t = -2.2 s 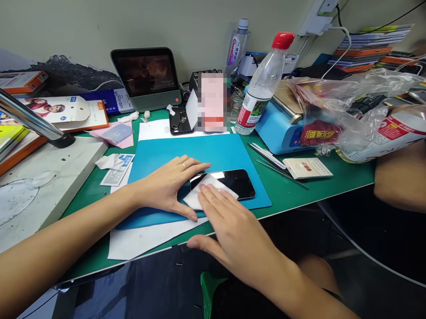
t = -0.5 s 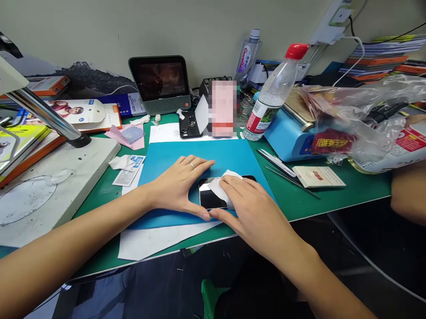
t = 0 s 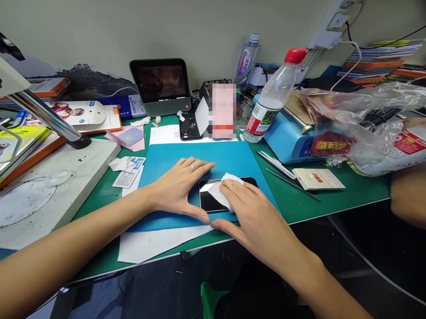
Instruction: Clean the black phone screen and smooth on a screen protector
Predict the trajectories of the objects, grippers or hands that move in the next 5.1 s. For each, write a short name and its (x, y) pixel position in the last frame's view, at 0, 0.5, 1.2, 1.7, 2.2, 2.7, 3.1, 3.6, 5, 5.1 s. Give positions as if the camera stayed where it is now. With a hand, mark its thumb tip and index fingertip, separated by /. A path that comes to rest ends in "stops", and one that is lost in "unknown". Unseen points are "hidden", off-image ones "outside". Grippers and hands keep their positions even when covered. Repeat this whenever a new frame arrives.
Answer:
white cleaning wipe: (225, 188) (219, 188) (216, 190) (212, 200) (245, 207) (229, 188) (233, 190) (235, 187) (236, 192) (227, 186)
left hand: (214, 221)/(219, 165) (209, 213)/(218, 165) (210, 203)/(218, 164) (209, 198)/(217, 165) (210, 199)/(217, 166) (210, 199)/(218, 166) (210, 199)/(219, 167) (211, 199)/(220, 168) (211, 206)/(220, 168) (212, 212)/(219, 169)
right hand: (211, 221)/(216, 191) (202, 221)/(209, 192) (200, 224)/(206, 193) (181, 261)/(194, 207) (233, 248)/(234, 206) (213, 216)/(222, 192) (221, 213)/(224, 187) (229, 202)/(225, 183) (225, 211)/(223, 187) (221, 204)/(219, 184)

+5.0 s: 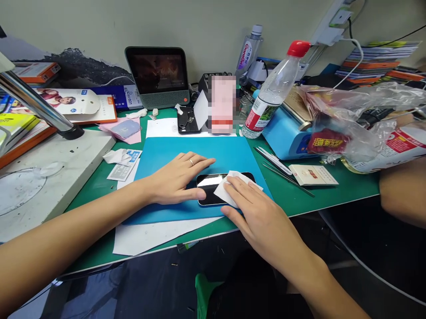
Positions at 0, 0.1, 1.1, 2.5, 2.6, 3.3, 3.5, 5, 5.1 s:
white cleaning wipe: (232, 186) (224, 181) (228, 199) (204, 188) (210, 194) (223, 188) (219, 185) (213, 154) (213, 154)
left hand: (207, 199)/(217, 163) (208, 205)/(215, 163) (208, 210)/(218, 163) (205, 220)/(218, 169) (205, 219)/(218, 168) (206, 215)/(218, 167) (208, 214)/(218, 168) (200, 206)/(197, 179) (201, 206)/(196, 179)
right hand: (221, 204)/(219, 181) (216, 198)/(215, 179) (220, 230)/(217, 196) (178, 246)/(190, 190) (187, 253)/(191, 201) (218, 200)/(215, 183) (213, 199)/(212, 180) (207, 173)/(198, 178) (206, 175)/(198, 178)

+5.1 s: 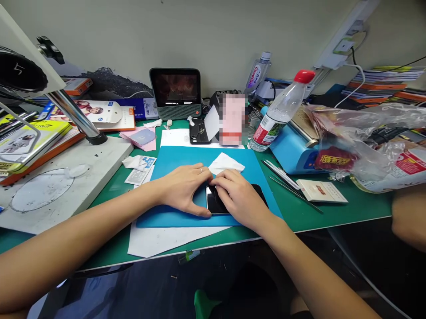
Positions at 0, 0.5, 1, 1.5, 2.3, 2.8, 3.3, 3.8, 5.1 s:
right hand: (218, 184)/(210, 187) (214, 182)/(209, 187) (217, 181)/(211, 186) (215, 183)/(208, 186) (216, 186)/(209, 187) (216, 186)/(210, 187) (216, 187)/(210, 188) (216, 187)/(210, 187) (218, 213)/(210, 190)

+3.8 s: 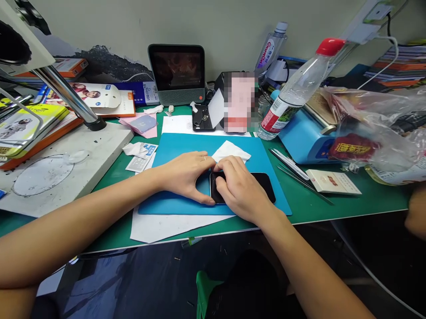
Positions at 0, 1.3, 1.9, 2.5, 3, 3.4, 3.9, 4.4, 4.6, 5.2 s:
white cleaning wipe: (230, 152) (230, 152) (230, 152) (230, 152) (273, 164) (276, 180) (265, 179) (220, 175) (220, 190) (272, 192)
clear black-edged screen protector: (240, 187) (243, 187) (225, 131) (221, 140) (211, 145) stops
left hand: (216, 204)/(210, 176) (222, 204)/(215, 179) (224, 163)/(210, 135) (211, 148)/(199, 122) (209, 151)/(203, 126) (220, 172)/(229, 154) (218, 216)/(234, 172) (221, 207)/(241, 156) (216, 215)/(240, 162) (217, 212)/(236, 165)
right hand: (221, 175)/(214, 175) (223, 202)/(214, 178) (250, 117)/(247, 95) (239, 149)/(238, 140) (283, 159)/(282, 165) (288, 197)/(284, 175) (252, 218)/(252, 182) (190, 245)/(208, 182) (201, 259)/(210, 198) (259, 237)/(262, 194)

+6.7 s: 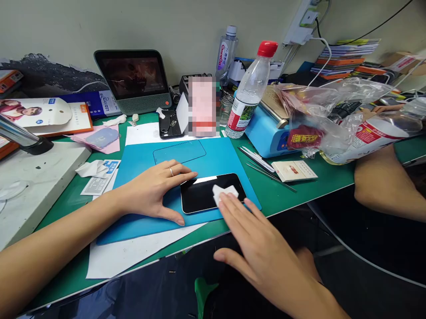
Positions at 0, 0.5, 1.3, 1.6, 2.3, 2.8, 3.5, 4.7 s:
white cleaning wipe: (225, 193) (230, 172) (191, 200) (236, 194) (183, 184) (233, 184) (180, 193) (203, 174)
left hand: (185, 224)/(201, 174) (187, 220)/(201, 174) (180, 230)/(201, 169) (184, 225)/(201, 174) (176, 216)/(199, 164) (184, 218)/(200, 171) (184, 216)/(201, 171) (186, 185)/(194, 180)
right hand: (213, 249)/(214, 200) (218, 209)/(224, 172) (176, 277)/(182, 213) (230, 237)/(228, 194) (150, 264)/(172, 191) (225, 228)/(226, 185) (161, 264)/(167, 207) (182, 226)/(190, 183)

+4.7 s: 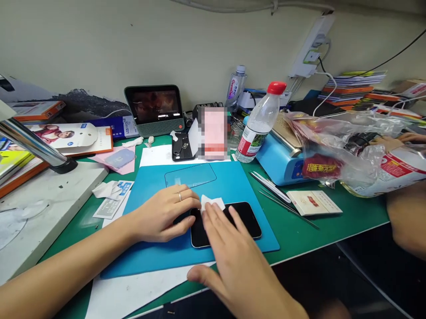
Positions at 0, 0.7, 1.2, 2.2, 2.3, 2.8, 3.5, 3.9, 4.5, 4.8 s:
white cleaning wipe: (212, 204) (220, 230) (240, 206) (249, 227) (248, 224) (234, 203) (209, 233) (244, 215) (239, 190) hidden
left hand: (195, 217)/(203, 212) (193, 220)/(200, 215) (199, 266)/(203, 212) (197, 264)/(210, 209) (197, 259)/(210, 209) (194, 247)/(207, 207) (194, 247)/(210, 203) (203, 249)/(213, 207) (195, 241)/(203, 206) (199, 249)/(205, 205)
right hand: (189, 267)/(199, 213) (217, 280)/(210, 240) (224, 240)/(226, 203) (244, 270)/(236, 230) (246, 261)/(239, 222) (214, 238)/(222, 201) (199, 298)/(196, 241) (239, 248)/(235, 211) (244, 193)/(240, 197) (210, 184)/(204, 161)

